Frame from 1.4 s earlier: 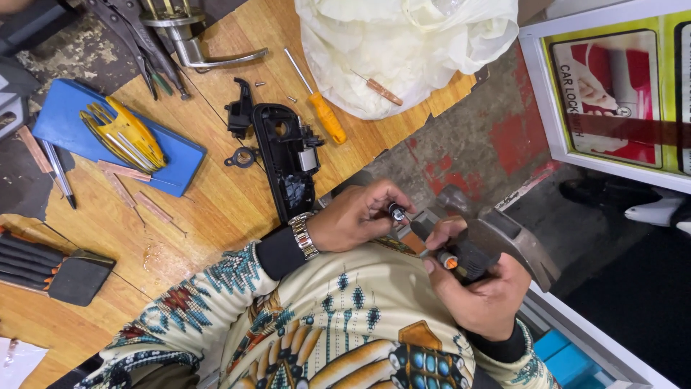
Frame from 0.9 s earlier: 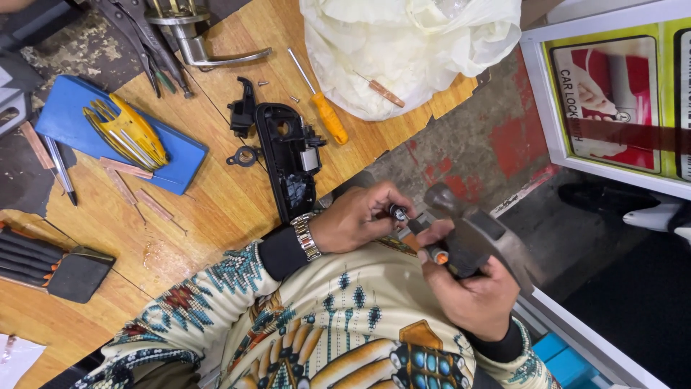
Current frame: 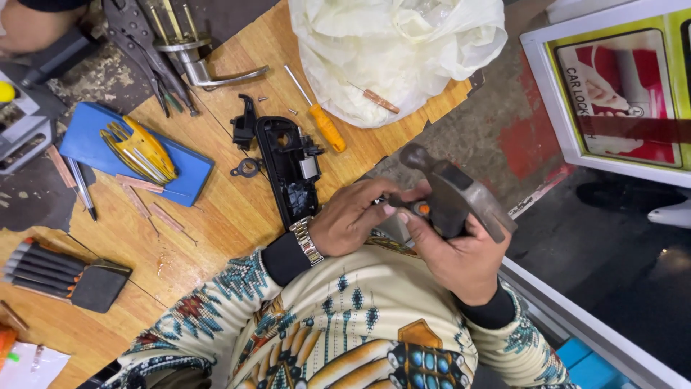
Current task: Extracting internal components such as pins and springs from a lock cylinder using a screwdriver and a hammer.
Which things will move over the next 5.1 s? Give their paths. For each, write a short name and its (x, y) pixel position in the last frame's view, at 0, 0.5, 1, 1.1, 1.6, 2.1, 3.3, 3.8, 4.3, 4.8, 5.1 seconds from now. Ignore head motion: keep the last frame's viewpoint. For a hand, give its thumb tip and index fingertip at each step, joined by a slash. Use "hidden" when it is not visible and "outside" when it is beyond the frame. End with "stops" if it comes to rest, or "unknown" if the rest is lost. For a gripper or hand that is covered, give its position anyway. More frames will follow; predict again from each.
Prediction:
stubby claw hammer: (451, 199) (497, 169) (614, 171) outside (511, 187) (394, 73) stops
black precision screwdriver with orange cap: (402, 203) (397, 177) (402, 186) (404, 181) (397, 172) (380, 187) (410, 221) (419, 226) (419, 228) (416, 225) (413, 219)
small metal lock cylinder: (380, 201) hidden hidden hidden hidden hidden (363, 183) (369, 194) (368, 195) (362, 185) (359, 180)
left hand: (391, 204)/(403, 193) (383, 192)/(368, 205) (383, 195)/(368, 208) (384, 195)/(369, 207) (379, 190)/(367, 199) (367, 186)/(372, 194) (363, 189)/(375, 160) (369, 199)/(384, 171) (372, 198)/(384, 174) (371, 200)/(375, 169) (368, 197)/(372, 164)
right hand: (403, 208)/(417, 188) (471, 205)/(483, 167) (580, 220)/(588, 146) (658, 214)/(623, 170) (511, 224)/(539, 172) (399, 93)/(400, 63) (402, 230)/(411, 207) (409, 230)/(417, 215) (409, 233)/(416, 218) (406, 231)/(413, 214) (399, 226)/(410, 208)

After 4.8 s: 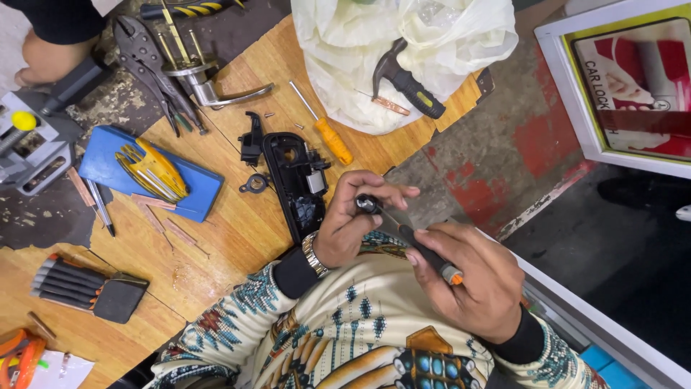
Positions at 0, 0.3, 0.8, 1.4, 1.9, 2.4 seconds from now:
black precision screwdriver with orange cap: (422, 247) (418, 241) (419, 240) (425, 250) (414, 261) (417, 256)
small metal lock cylinder: (368, 203) (365, 197) (370, 200) (375, 211) (376, 223) (387, 217)
left hand: (378, 216)/(380, 188) (375, 214)/(377, 182) (378, 215)/(384, 198) (379, 219)/(403, 210) (387, 225)/(403, 225) (399, 223)/(415, 206)
right hand: (411, 254)/(419, 236) (404, 249)/(416, 230) (407, 246)/(416, 227) (414, 255)/(423, 239) (403, 266)/(410, 249) (406, 258)/(416, 247)

